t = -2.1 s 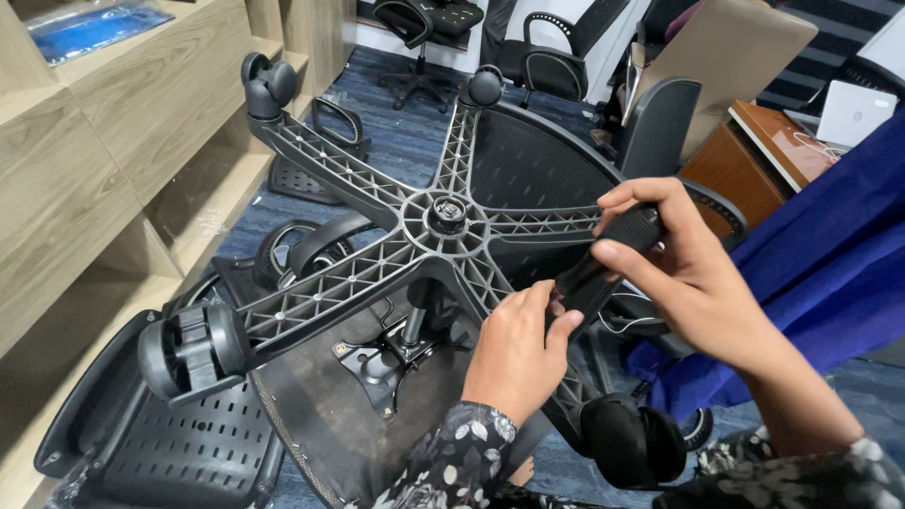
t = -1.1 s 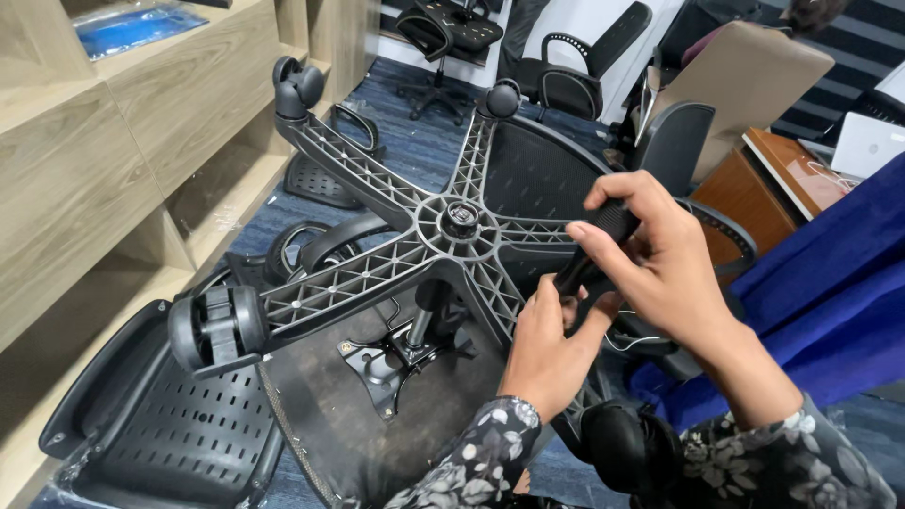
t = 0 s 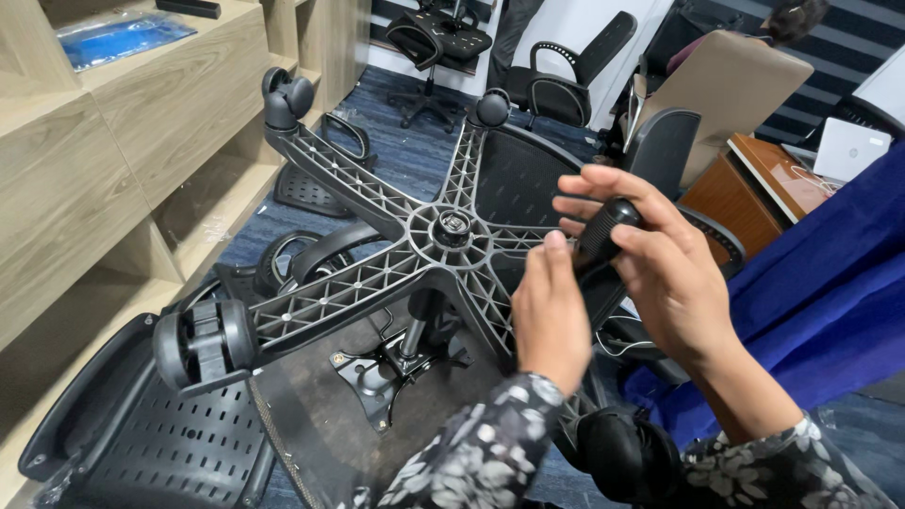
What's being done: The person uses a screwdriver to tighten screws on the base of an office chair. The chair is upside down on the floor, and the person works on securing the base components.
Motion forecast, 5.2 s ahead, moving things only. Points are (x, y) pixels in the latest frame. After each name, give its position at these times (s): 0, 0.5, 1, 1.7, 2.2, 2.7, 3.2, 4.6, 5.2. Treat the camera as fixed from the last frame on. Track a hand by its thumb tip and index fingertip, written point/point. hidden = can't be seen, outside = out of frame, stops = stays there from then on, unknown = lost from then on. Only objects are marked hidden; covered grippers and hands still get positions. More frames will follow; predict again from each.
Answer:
black-handled screwdriver: (594, 243) (564, 235) (621, 303) (615, 233) (579, 235) (597, 211) (622, 210) (588, 254) (578, 252)
left hand: (554, 239)/(571, 252) (518, 192)/(549, 200) (566, 223)/(594, 266) (588, 188)/(527, 178) (515, 158)/(495, 156) (585, 195)/(589, 186) (596, 197)/(581, 168) (539, 328)/(533, 311) (545, 349)/(541, 316)
right hand: (621, 231)/(587, 171) (610, 276)/(592, 194) (666, 178)/(579, 173) (653, 179)/(564, 173) (584, 259)/(576, 194) (578, 221)/(589, 189) (629, 121)/(566, 132) (585, 207)/(614, 182) (573, 228)/(612, 189)

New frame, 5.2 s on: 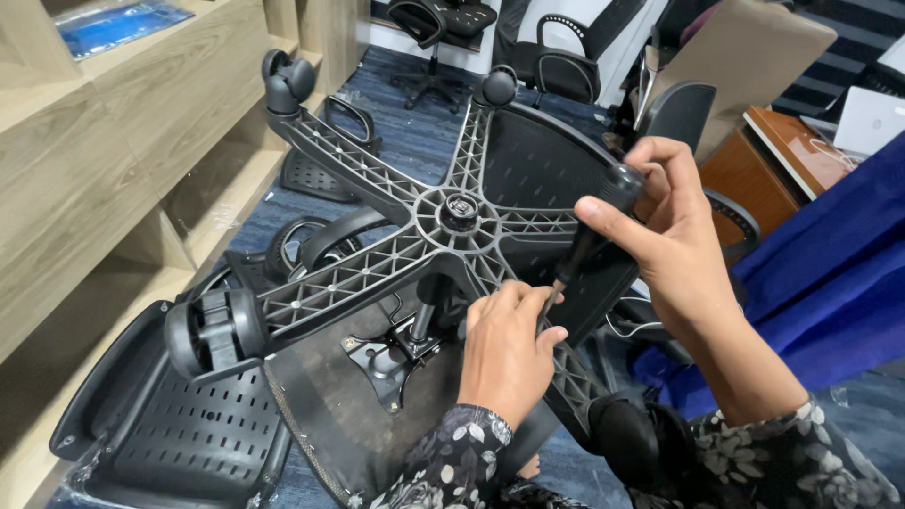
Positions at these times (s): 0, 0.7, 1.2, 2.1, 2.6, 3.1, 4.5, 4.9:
black-handled screwdriver: (591, 233) (582, 244) (591, 240) (597, 256) (573, 244) (604, 252) (591, 234) (612, 237)
left hand: (556, 332)/(552, 299) (553, 330)/(545, 300) (532, 322)/(550, 299) (551, 326)/(546, 303) (533, 321)/(548, 310) (543, 310)/(550, 302) (542, 308)/(533, 289) (534, 321)/(548, 303)
right hand: (585, 208)/(627, 166) (580, 228)/(591, 188) (620, 216)/(586, 165) (569, 232)/(604, 198) (599, 242)/(583, 185) (603, 244)/(610, 185) (627, 223)/(607, 167) (621, 240)/(608, 189)

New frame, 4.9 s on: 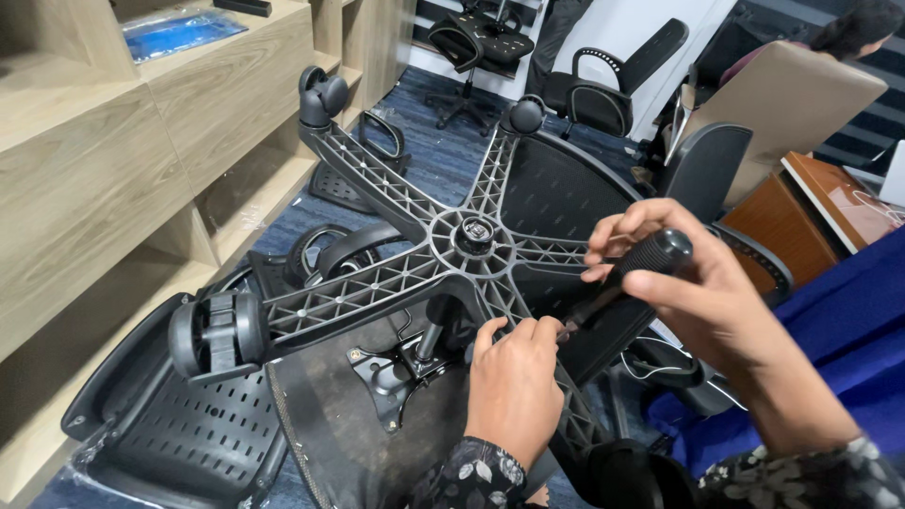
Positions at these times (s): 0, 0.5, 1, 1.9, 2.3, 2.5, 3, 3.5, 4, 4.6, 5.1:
black-handled screwdriver: (626, 277) (617, 281) (586, 264) (583, 262) (597, 271) (583, 265) (616, 288) (626, 285) (611, 280) (599, 279) (598, 282)
left hand: (542, 355)/(558, 337) (569, 346)/(555, 328) (542, 341)/(546, 334) (553, 347)/(550, 347) (556, 350)/(548, 348) (544, 350)/(548, 348) (550, 356)/(551, 349) (541, 367)/(552, 362) (553, 354)/(548, 356) stops
right hand: (635, 281)/(625, 229) (594, 281)/(619, 245) (619, 265)/(599, 211) (596, 259)/(586, 210) (596, 267)/(607, 220) (603, 263)/(603, 195) (602, 273)/(609, 252) (624, 250)/(611, 208) (620, 271)/(638, 230) (622, 272)/(619, 223) (650, 264)/(626, 215)

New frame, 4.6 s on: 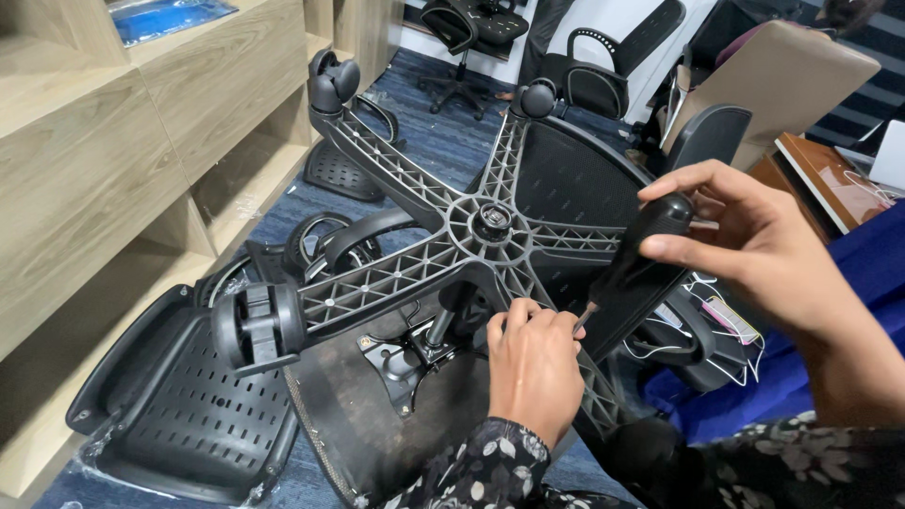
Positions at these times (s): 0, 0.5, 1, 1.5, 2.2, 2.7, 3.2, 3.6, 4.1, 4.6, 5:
black-handled screwdriver: (629, 260) (629, 263) (638, 270) (636, 268) (631, 268) (612, 257) (623, 272) (600, 248) (618, 210) (631, 256) (631, 248)
black office chair with five-legged wheeled base: (489, 236) (489, 237) (488, 240) (489, 235) (489, 237) (500, 237) (528, 249) (538, 256) (497, 251) (510, 235) (532, 244)
left hand: (572, 342)/(576, 340) (575, 342)/(569, 342) (571, 344)/(570, 339) (572, 338)/(571, 334) (565, 343)/(568, 330) (570, 344)/(571, 330) (573, 362)/(559, 328) (551, 356)/(523, 323) (516, 363)/(487, 349) (527, 336)/(494, 329) (576, 288)/(552, 273)
right hand: (653, 253)/(649, 204) (684, 244)/(659, 196) (646, 242)/(663, 212) (642, 250)/(655, 216) (658, 255)/(660, 213) (625, 220)/(628, 187) (646, 236)/(612, 203) (597, 203)/(597, 190) (629, 176)/(622, 150) (632, 231)/(641, 190) (654, 232)/(616, 182)

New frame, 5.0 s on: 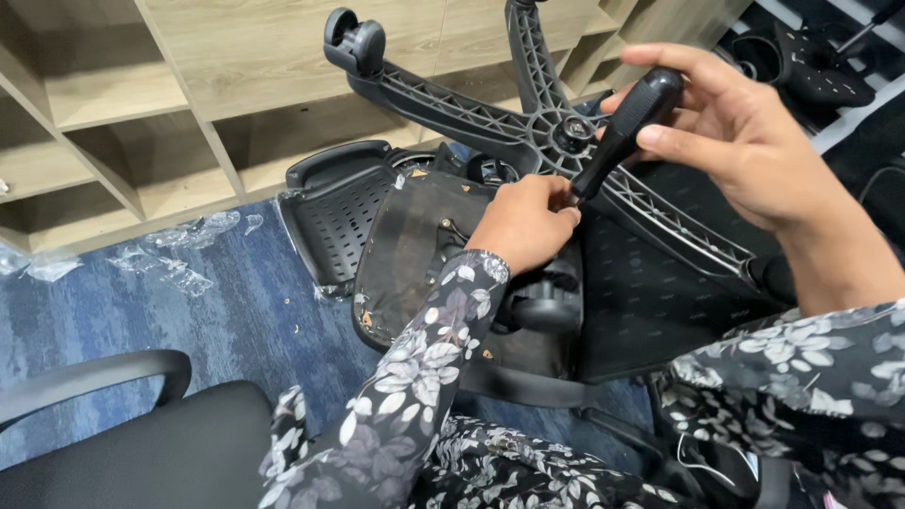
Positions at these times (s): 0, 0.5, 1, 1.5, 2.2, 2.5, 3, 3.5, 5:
black-handled screwdriver: (615, 144) (715, 61) (714, 107) (709, 132) (664, 116) (638, 132) (643, 129) (644, 132) (653, 133)
black office chair with five-legged wheeled base: (566, 147) (560, 145) (566, 139) (575, 139) (571, 133) (577, 129) (582, 121) (589, 130) (591, 130)
left hand: (577, 212)/(572, 197) (523, 260)/(497, 181) (464, 191)/(450, 169) (465, 193)/(472, 146) (568, 257)/(550, 192) (578, 256)/(563, 194) (586, 227)/(582, 209) (591, 226)/(583, 217) (580, 222)/(573, 214)
right hand: (645, 137)/(629, 57) (748, 28)/outside (733, 95)/(751, 43) (739, 117)/(771, 60) (695, 105)/(717, 31) (662, 124)/(666, 60) (659, 120)/(673, 46) (654, 104)/(669, 36) (661, 102)/(672, 41)

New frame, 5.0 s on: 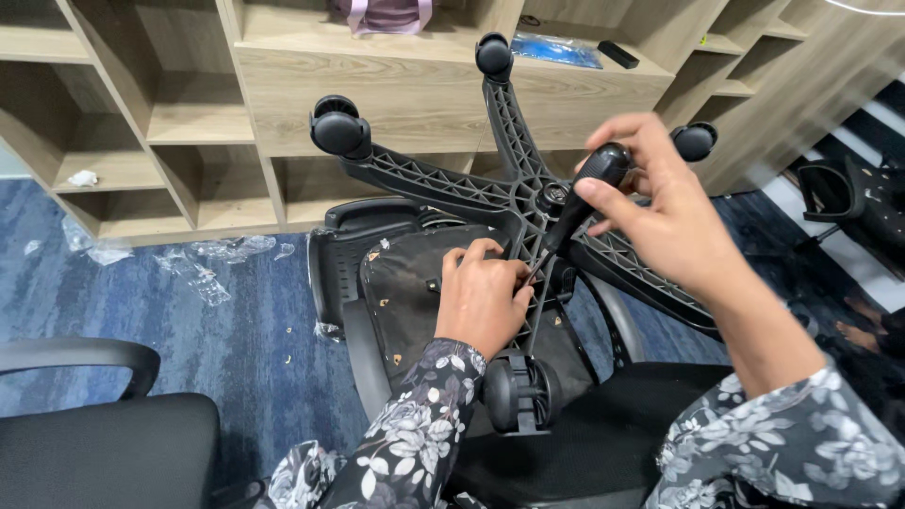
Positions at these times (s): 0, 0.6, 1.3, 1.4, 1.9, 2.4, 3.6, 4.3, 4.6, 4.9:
right hand: (578, 189)/(592, 140) (583, 194)/(576, 149) (590, 168)/(624, 174) (584, 169)/(608, 163) (567, 169)/(594, 161) (562, 191)/(592, 168) (590, 184)/(611, 181) (609, 179)/(624, 179) (618, 200)/(605, 179) (604, 159)/(617, 173)

